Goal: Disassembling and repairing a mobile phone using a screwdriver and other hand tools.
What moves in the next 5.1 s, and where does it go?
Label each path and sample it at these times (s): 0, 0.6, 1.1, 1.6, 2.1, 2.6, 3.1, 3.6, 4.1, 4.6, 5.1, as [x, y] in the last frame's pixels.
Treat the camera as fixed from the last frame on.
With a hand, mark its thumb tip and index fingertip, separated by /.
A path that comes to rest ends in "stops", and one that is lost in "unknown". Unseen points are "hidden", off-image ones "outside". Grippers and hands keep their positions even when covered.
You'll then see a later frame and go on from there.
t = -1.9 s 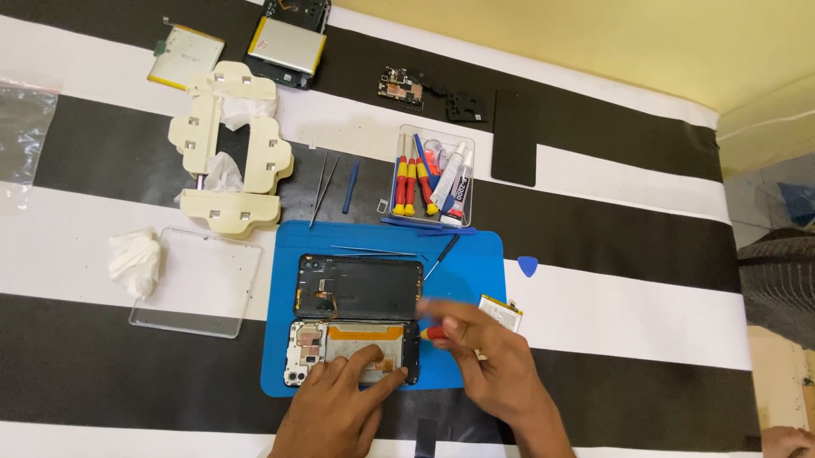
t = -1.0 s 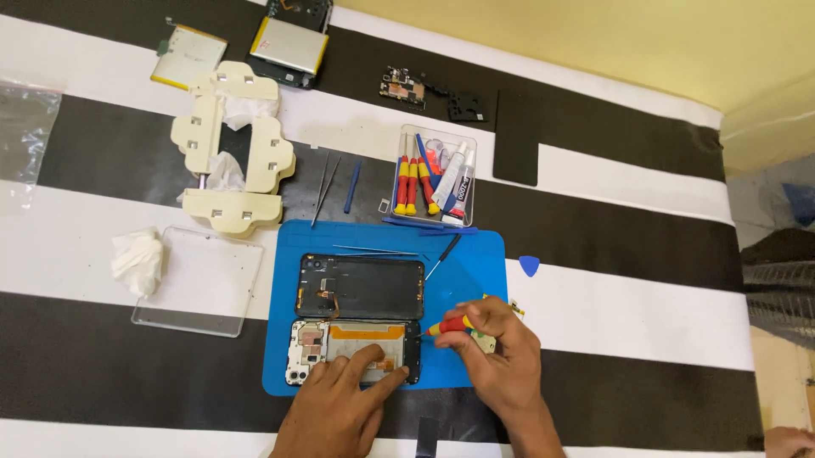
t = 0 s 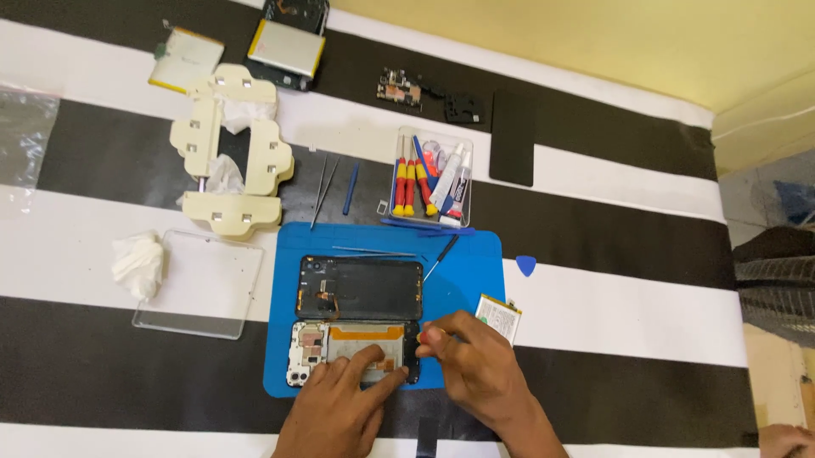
red and yellow screwdriver: [425, 337] [427, 338] [439, 331] [439, 334] [435, 340] [442, 345] [435, 344] [419, 339] [461, 326] stops
right hand: [432, 344]/[430, 328] [440, 345]/[431, 332] [458, 328]/[443, 314] [438, 341]/[448, 321] [447, 342]/[439, 329] [448, 348]/[459, 337] [437, 353]/[447, 336] [426, 348]/[422, 329] [468, 331]/[484, 318] [456, 335]/[475, 317] [458, 334]/[480, 316]

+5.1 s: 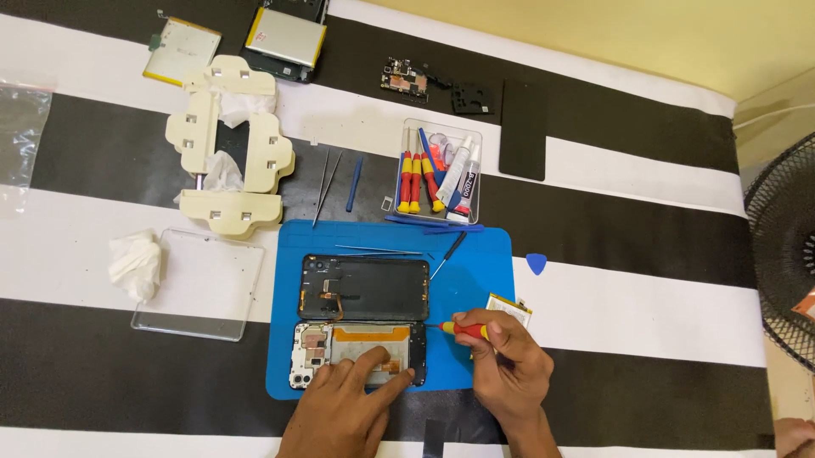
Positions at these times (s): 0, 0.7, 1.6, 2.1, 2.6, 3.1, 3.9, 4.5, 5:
red and yellow screwdriver: [465, 329] [446, 330] [444, 327] [441, 327] [444, 329] [448, 318] [434, 327] [471, 387] [467, 393]
right hand: [466, 336]/[489, 321] [451, 336]/[451, 324] [449, 334]/[450, 314] [445, 331]/[454, 322] [455, 333]/[456, 322] [452, 323]/[461, 302] [453, 326]/[441, 314] [470, 392]/[501, 379] [470, 401]/[497, 383]

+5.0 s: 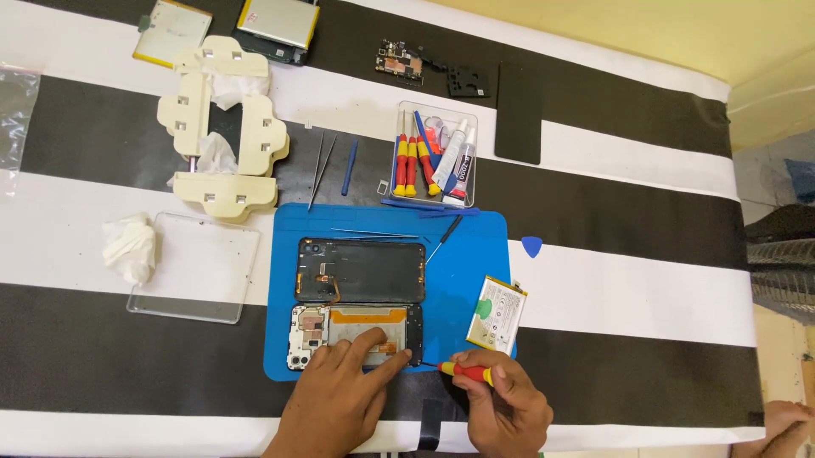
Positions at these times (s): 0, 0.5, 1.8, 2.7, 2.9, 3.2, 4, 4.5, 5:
red and yellow screwdriver: [463, 370] [462, 370] [460, 375] [503, 329] [502, 320] [496, 312] [495, 300] stops
left hand: [384, 385]/[406, 352] [383, 385]/[407, 353] [381, 384]/[407, 354] [367, 391]/[391, 361] [312, 362]/[327, 327] [208, 317]/[205, 279] [237, 324]/[240, 303] [240, 328]/[236, 317] [240, 328]/[236, 317]
right hand: [466, 379]/[493, 359] [463, 381]/[491, 358] [449, 382]/[475, 364] [503, 327]/[543, 321] [504, 318]/[545, 308] [500, 309]/[539, 299] [502, 293]/[530, 284] stops

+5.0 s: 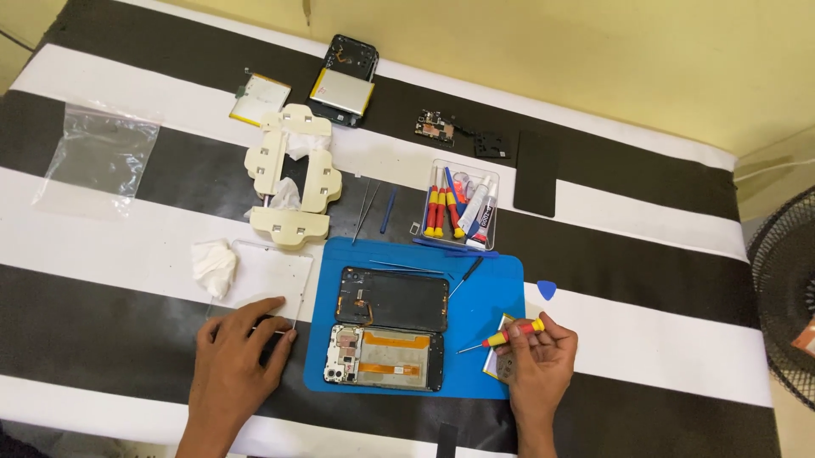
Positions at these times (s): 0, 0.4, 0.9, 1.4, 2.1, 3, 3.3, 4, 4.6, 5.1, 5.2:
red and yellow screwdriver: [509, 335] [514, 332] [517, 316] [507, 310] [480, 279] stops
phone body with screen: [385, 358] [385, 358] [385, 358] [385, 358] [385, 355] [384, 356] [387, 355] [396, 321] [400, 298] stops
left hand: [289, 338]/[286, 328] [289, 339]/[287, 326] [291, 336]/[287, 324] [346, 355]/[339, 319] [343, 389]/[344, 329] [339, 387]/[342, 326] [340, 381]/[344, 344] [350, 321]/[347, 299] [355, 283]/[352, 266] [357, 281]/[342, 243] [359, 283]/[346, 248]
right hand: [513, 328]/[539, 319] [514, 331]/[541, 322] [517, 331]/[543, 319] [502, 311]/[519, 284] [438, 400]/[448, 340] [434, 397]/[435, 342] [440, 399]/[443, 341] [451, 348]/[448, 323] [454, 309]/[458, 282] [430, 337]/[456, 276] [429, 339]/[455, 275]

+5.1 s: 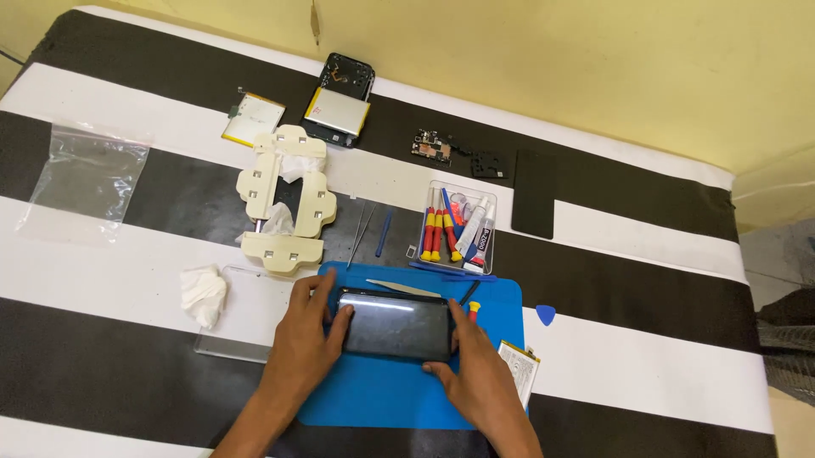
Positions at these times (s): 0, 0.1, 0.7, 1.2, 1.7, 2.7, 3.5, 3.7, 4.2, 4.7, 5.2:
phone body with screen: [393, 326] [391, 326] [393, 332] [394, 331] [391, 330] [389, 319] [397, 348] [400, 357] stops
phone back cover: [393, 321] [391, 321] [393, 323] [394, 323] [391, 325] [389, 317] [397, 338] [400, 350] [399, 355] stops
left hand: [350, 310]/[334, 269] [352, 311]/[338, 274] [392, 356]/[383, 297] [390, 356]/[384, 299] [388, 357]/[381, 298] [368, 348]/[345, 275] [349, 338]/[355, 319] [353, 349]/[362, 332] [357, 349]/[361, 330] [355, 348]/[359, 334] [357, 352]/[360, 338]
right hand: [425, 366]/[452, 301] [423, 368]/[450, 300] [448, 331]/[450, 333] [463, 324]/[463, 324] [454, 318]/[451, 330] [421, 355]/[432, 290] [428, 374]/[448, 322] [443, 373]/[456, 325] [456, 364]/[448, 349] [451, 368]/[440, 346] [453, 372]/[442, 353]

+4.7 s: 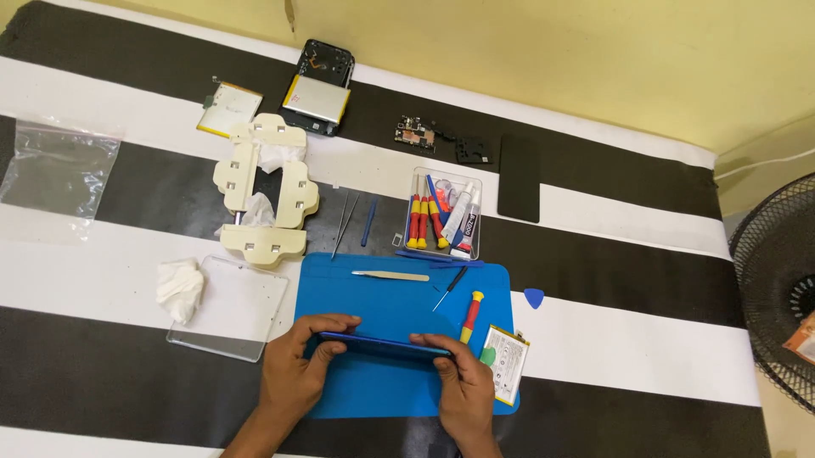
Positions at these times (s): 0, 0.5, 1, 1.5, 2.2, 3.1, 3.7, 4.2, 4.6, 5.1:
phone body with screen: [386, 349] [387, 351] [379, 346] [376, 347] [399, 326] [398, 325] [409, 333] [405, 337] [382, 350] [395, 351]
phone back cover: [386, 342] [387, 346] [379, 338] [376, 343] [399, 326] [398, 325] [409, 328] [404, 331] [382, 346] [395, 345]
left hand: [341, 338]/[345, 325] [343, 342]/[346, 329] [337, 333]/[342, 317] [330, 325]/[340, 308] [350, 344]/[340, 289] [340, 333]/[341, 288] [358, 351]/[356, 330] [346, 345]/[343, 344] [337, 333]/[346, 324] [351, 343]/[356, 333]
right hand: [440, 354]/[428, 334] [441, 358]/[431, 340] [408, 367]/[444, 317] [410, 379]/[448, 313] [434, 345]/[454, 307] [433, 359]/[472, 314] [463, 347]/[479, 313] [453, 352]/[452, 336] [435, 361]/[427, 344] [447, 355]/[438, 343]

